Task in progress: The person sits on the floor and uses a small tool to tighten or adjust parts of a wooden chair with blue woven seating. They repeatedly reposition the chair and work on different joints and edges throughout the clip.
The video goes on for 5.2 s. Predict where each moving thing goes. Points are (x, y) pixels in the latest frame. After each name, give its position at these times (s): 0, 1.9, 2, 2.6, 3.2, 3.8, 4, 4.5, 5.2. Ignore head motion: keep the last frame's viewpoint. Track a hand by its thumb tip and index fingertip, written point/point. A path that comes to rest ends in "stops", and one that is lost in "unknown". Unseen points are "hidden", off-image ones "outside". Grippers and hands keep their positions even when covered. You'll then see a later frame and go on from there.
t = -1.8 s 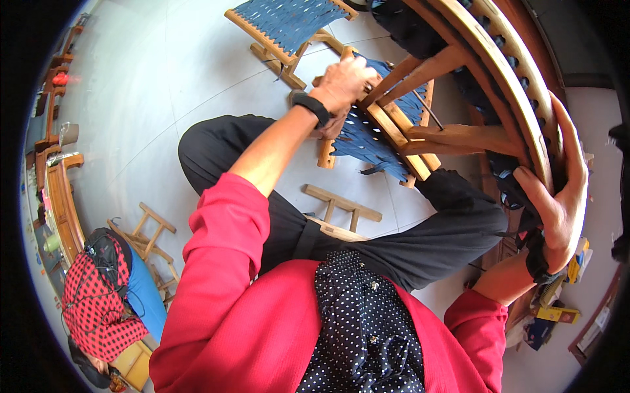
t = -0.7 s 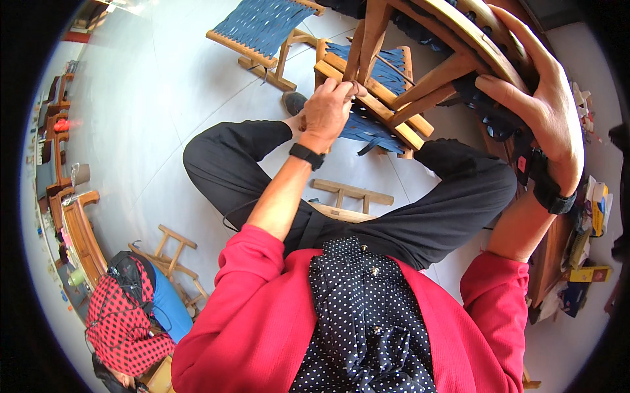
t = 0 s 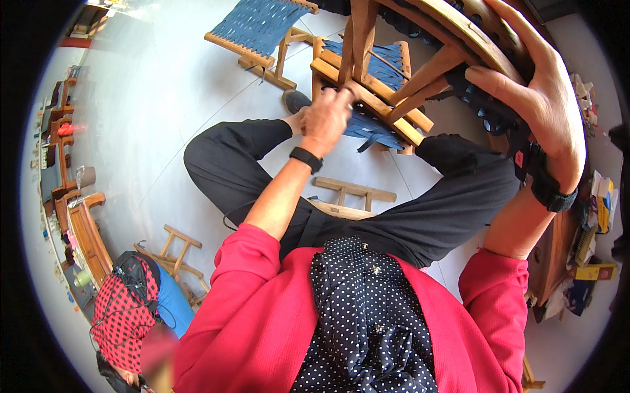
folded wooden stool with blue straps: (418, 54) (425, 65) (425, 65) (430, 65) (430, 62) (430, 59) (431, 60) (436, 56) (421, 62)
brown cloth: (349, 93) (362, 133) (359, 130) (375, 147) (358, 133) (351, 86) (349, 92) (347, 93) (374, 101)
left hand: (348, 109)/(348, 97) (361, 120)/(361, 99) (359, 116)/(358, 94) (364, 117)/(375, 108) (346, 109)/(360, 98) (360, 107)/(351, 92) (353, 101)/(344, 88) (348, 95)/(338, 81) (377, 112)/(376, 99)
right hand: (461, 67)/outside (474, 105)/(494, 11) unknown

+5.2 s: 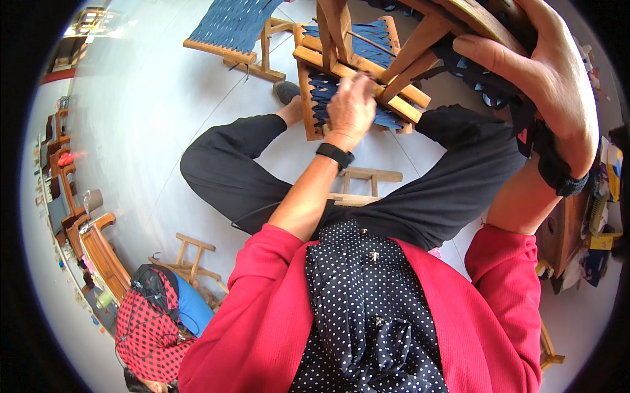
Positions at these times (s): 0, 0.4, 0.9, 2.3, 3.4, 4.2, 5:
brown cloth: (366, 83) (363, 143) (349, 71) (369, 133) (361, 63) (335, 134) (330, 124)
left hand: (371, 93)/(368, 80) (371, 117)/(372, 105) (355, 91)/(351, 70) (369, 98)/(372, 82) (359, 74)/(356, 64) (332, 116)/(333, 110) (321, 105)/(324, 99)
right hand: (456, 24)/outside (461, 79)/outside (448, 68)/outside (439, 19)/outside (458, 38)/outside (468, 36)/outside (487, 41)/outside

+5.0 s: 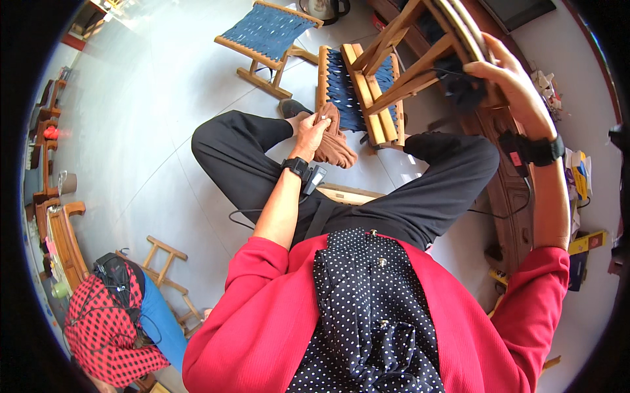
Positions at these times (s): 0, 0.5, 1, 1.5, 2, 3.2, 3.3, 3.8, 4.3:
folded wooden stool with blue straps: (418, 61) (401, 71) (389, 73) (373, 68) (404, 61) (401, 63) (403, 61) (399, 58) (396, 54)
brown cloth: (333, 138) (332, 140) (333, 142) (329, 139) (315, 132) (324, 132) (326, 133) (297, 122) (301, 115)
left hand: (328, 119)/(331, 115) (327, 118)/(331, 115) (325, 119)/(328, 116) (321, 119)/(323, 114) (297, 115)/(298, 110) (321, 92)/(315, 90) (329, 96)/(326, 89) (330, 99)/(326, 101) (336, 93)/(340, 85)
right hand: (467, 57)/(471, 30) (440, 78)/(435, 21) (449, 107)/(402, 67) (382, 41)/(351, 29) (410, 14)/outside (424, 38)/outside (421, 39)/outside (410, 35)/outside (414, 34)/outside

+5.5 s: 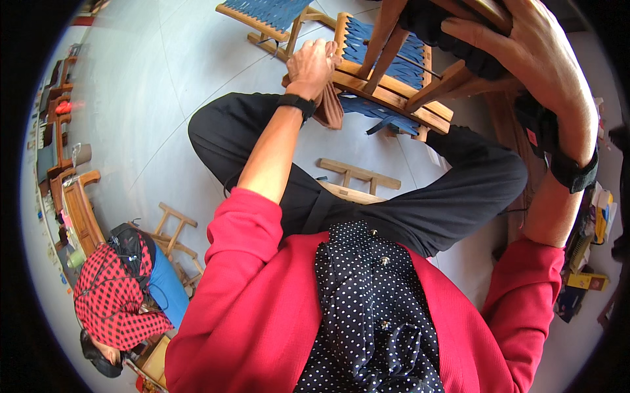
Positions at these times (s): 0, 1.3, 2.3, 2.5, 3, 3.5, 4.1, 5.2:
folded wooden stool with blue straps: (428, 51) (424, 54) (429, 60) (430, 58) (428, 60) (428, 62) (433, 64) (405, 103)
brown cloth: (328, 103) (336, 116) (362, 87) (360, 87) (365, 128) (351, 134) (357, 86) (361, 89)
left hand: (333, 52)/(326, 51) (352, 69)/(353, 60) (367, 91)/(367, 90) (365, 95)/(363, 94) (368, 89)/(368, 88) (363, 103)/(362, 93) (357, 107)/(357, 94) (360, 110)/(365, 93)
right hand: (453, 40)/outside (463, 33)/outside (470, 43)/outside (470, 39)/outside unknown

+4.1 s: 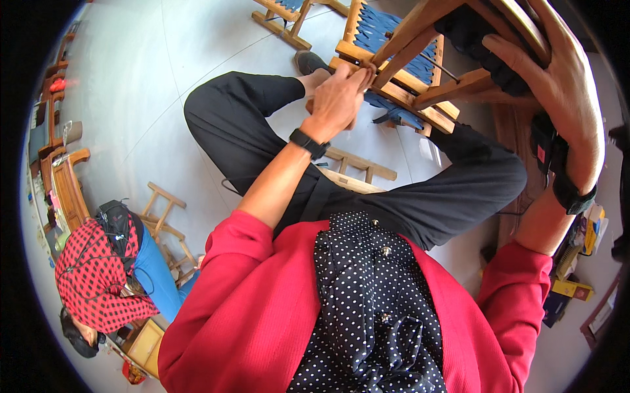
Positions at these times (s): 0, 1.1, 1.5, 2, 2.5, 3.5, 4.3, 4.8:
folded wooden stool with blue straps: (445, 57) (446, 73) (446, 68) (451, 68) (464, 76) (459, 57) (395, 71) (395, 72)
brown cloth: (364, 73) (366, 77) (368, 77) (367, 75) (319, 115) (362, 147) (320, 111) (347, 48)
left hand: (362, 93)/(363, 80) (363, 96)/(370, 81) (365, 96)/(370, 81) (361, 93)/(369, 74) (364, 105)/(368, 88) (371, 132)/(371, 121) (309, 91)/(309, 79) (337, 18)/(332, 6)

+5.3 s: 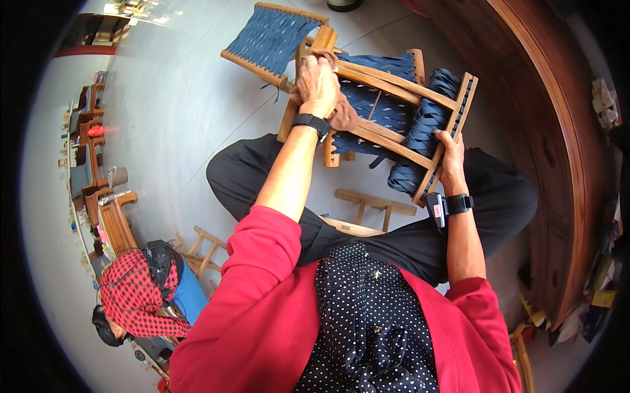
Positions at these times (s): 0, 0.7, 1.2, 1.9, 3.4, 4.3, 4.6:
folded wooden stool with blue straps: (384, 110) (382, 109) (384, 109) (384, 113) (376, 119) (374, 116) (371, 117)
brown cloth: (337, 103) (320, 90) (325, 93) (354, 96) (386, 106) (394, 113) (377, 105)
left hand: (331, 72)/(324, 63) (351, 79)/(349, 74) (323, 55)/(324, 48) (368, 67)/(364, 64) (385, 84)/(385, 71) (442, 107)/(444, 96) (374, 80)/(371, 71)

